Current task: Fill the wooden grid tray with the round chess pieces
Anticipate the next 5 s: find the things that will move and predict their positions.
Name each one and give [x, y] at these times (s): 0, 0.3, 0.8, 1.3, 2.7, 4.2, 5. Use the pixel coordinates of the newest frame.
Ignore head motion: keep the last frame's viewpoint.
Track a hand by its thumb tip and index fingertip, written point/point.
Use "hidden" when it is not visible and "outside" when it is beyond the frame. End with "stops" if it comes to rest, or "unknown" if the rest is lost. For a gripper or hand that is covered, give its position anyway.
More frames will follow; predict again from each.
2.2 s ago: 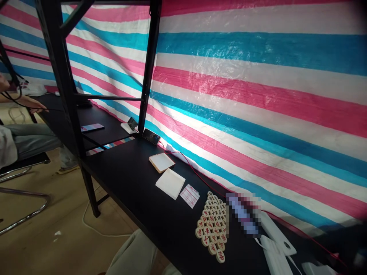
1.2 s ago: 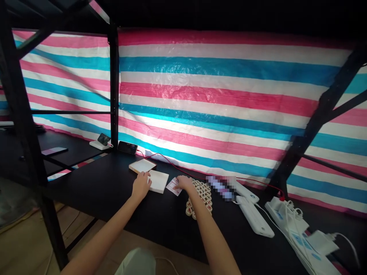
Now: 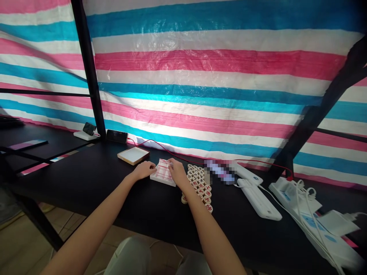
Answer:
right hand: [171, 166]/[166, 162] [170, 169]/[167, 164] [170, 171]/[168, 163] [169, 173]/[168, 161] [204, 172]/[202, 171] [210, 173]/[211, 174] [205, 177]/[208, 178]

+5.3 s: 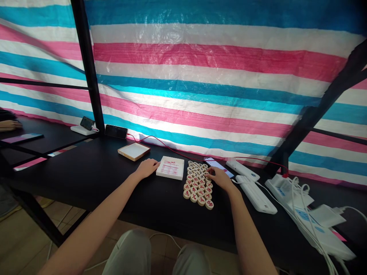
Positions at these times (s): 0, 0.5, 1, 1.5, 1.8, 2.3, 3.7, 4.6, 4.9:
round wooden chess piece: [208, 173] [206, 167] [165, 169] [163, 171] [162, 172] stops
right hand: [206, 174]/[207, 173] [205, 166]/[205, 164] [165, 168]/[166, 167] [163, 168]/[166, 170] [163, 169]/[165, 171] [162, 170]/[160, 170] [199, 167]/[198, 165] [198, 167]/[199, 167] [196, 162]/[199, 161]

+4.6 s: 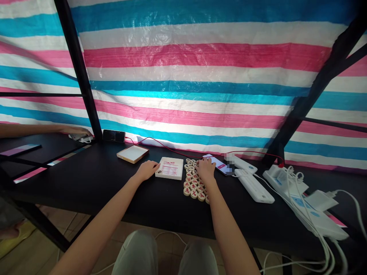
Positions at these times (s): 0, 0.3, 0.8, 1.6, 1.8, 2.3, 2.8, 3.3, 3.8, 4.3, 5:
round wooden chess piece: hidden [195, 160] [171, 169] [167, 172] stops
round wooden chess piece: hidden hidden hidden hidden hidden hidden hidden hidden [193, 162] [176, 167] [175, 170]
right hand: [197, 165]/[197, 164] [194, 159]/[197, 158] [170, 169]/[172, 167] [170, 170]/[168, 171] [169, 170]/[169, 173] [176, 163]/[173, 162] [194, 164]/[192, 164] [196, 166]/[191, 160] [195, 162]/[193, 160] [175, 171]/[173, 168] [176, 171]/[174, 170]

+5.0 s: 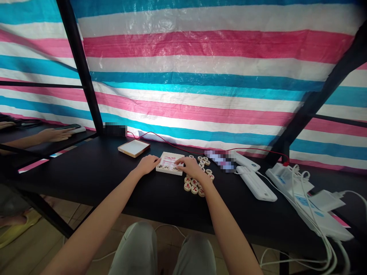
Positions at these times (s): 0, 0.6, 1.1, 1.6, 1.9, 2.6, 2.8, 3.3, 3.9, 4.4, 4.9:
round wooden chess piece: hidden hidden hidden hidden hidden hidden hidden [191, 158] [179, 162] [178, 167] [178, 170]
right hand: [177, 167]/[175, 165] [174, 167]/[172, 166] [175, 164]/[172, 164] [192, 161]/[190, 160] [190, 160]/[190, 160] [191, 161]/[192, 160] [191, 161]/[192, 160] [193, 158]/[192, 157] [178, 162]/[178, 162] [177, 165]/[178, 167] [181, 162]/[179, 161]

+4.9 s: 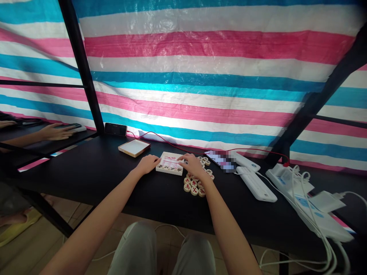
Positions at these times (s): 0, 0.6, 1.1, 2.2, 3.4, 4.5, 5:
round wooden chess piece: hidden hidden [191, 158] [180, 164] stops
round wooden chess piece: hidden hidden hidden hidden [188, 161] [177, 161] [175, 164]
right hand: [181, 162]/[179, 161] [192, 160]/[191, 160] [191, 157]/[191, 155] [179, 165]/[178, 164] [188, 160]/[187, 160] [178, 159]/[178, 159] [175, 162]/[175, 162]

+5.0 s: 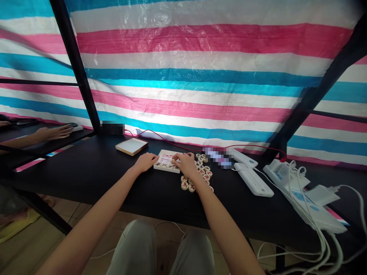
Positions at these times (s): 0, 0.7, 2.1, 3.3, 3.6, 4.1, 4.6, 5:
round wooden chess piece: hidden hidden [189, 162] [173, 158] [171, 157] [167, 159] stops
right hand: [173, 159]/[173, 160] [173, 161]/[172, 162] [189, 163]/[188, 162] [174, 159]/[168, 156] [172, 159]/[168, 155] [165, 159]/[165, 157] [167, 158]/[168, 157] [167, 158]/[167, 160]

